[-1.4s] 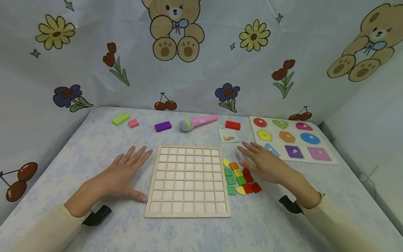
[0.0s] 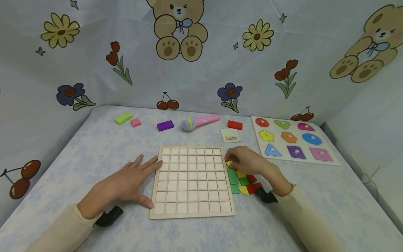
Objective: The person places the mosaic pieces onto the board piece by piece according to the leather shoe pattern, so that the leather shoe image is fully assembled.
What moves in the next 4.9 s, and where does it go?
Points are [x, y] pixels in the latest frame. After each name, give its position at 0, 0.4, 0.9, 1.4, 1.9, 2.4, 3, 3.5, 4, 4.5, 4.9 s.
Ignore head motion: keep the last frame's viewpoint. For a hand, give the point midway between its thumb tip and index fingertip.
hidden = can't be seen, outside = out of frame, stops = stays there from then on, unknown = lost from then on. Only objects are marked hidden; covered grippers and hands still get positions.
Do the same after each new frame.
yellow quarter-circle mosaic piece: [229, 164] [226, 159] [190, 163] [174, 175] stops
right hand: [230, 166] [225, 162] [193, 164] [177, 172] [176, 174] [177, 175] [219, 173] [244, 190] [245, 193] [247, 193] [246, 187]

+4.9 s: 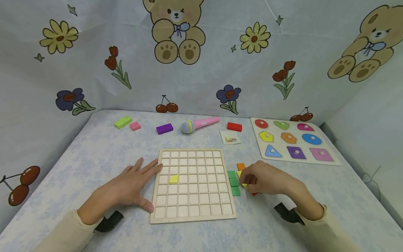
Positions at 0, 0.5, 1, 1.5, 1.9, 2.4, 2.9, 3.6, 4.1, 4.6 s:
yellow quarter-circle mosaic piece: [244, 185] [236, 179] [207, 171] [195, 177] stops
right hand: [246, 189] [235, 181] [207, 171] [197, 175] [195, 177] [195, 178] [202, 182] [242, 178] stops

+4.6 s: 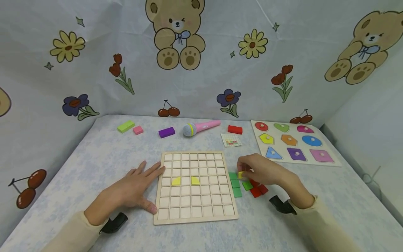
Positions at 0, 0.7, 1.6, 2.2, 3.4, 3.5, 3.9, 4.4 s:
yellow square mosaic piece: [242, 175] [210, 179] [186, 190] stops
orange square mosaic piece: hidden hidden [242, 168] [242, 168] [242, 168] [242, 168] [239, 165] [230, 165]
right hand: [242, 177] [212, 178] [187, 188] [190, 191] [241, 170] [243, 170] [241, 167] [231, 168]

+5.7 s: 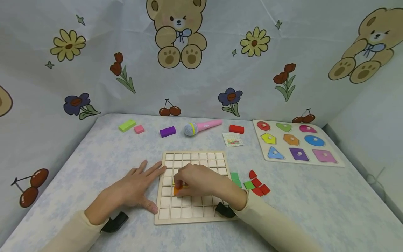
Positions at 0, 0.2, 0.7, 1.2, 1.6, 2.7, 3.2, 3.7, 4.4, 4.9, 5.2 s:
green square mosaic piece: [234, 176] [234, 176] [234, 176] [234, 176] [234, 176] [234, 176] [234, 176] [234, 176] [235, 177] [224, 176] [194, 186]
right hand: [181, 194] [180, 195] [183, 199] [183, 195] [204, 186] [246, 190] [248, 189] [242, 183] [240, 181] [228, 177] [200, 185]

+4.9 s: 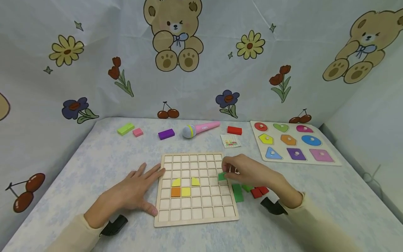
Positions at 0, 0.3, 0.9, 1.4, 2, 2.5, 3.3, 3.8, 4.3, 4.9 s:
green square mosaic piece: [222, 176] [193, 187] [175, 202] stops
red square mosaic piece: [263, 189] [263, 189] [263, 189] [263, 189] [263, 189] [264, 189] [264, 190] [261, 186] [232, 183] [200, 189]
right hand: [227, 178] [198, 186] [180, 200] [178, 205] [180, 209] [225, 198] [266, 191] [264, 189] [236, 186] [204, 193]

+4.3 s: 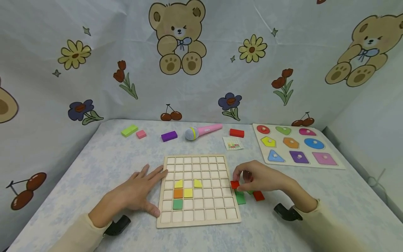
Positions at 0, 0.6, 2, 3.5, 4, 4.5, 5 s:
red square mosaic piece: [235, 185] [203, 190] [188, 203] stops
red square mosaic piece: [259, 196] hidden hidden [258, 195] [258, 196] [241, 187] [213, 190]
right hand: [238, 188] [206, 194] [203, 205] [264, 196] [263, 198] [245, 189] [217, 190]

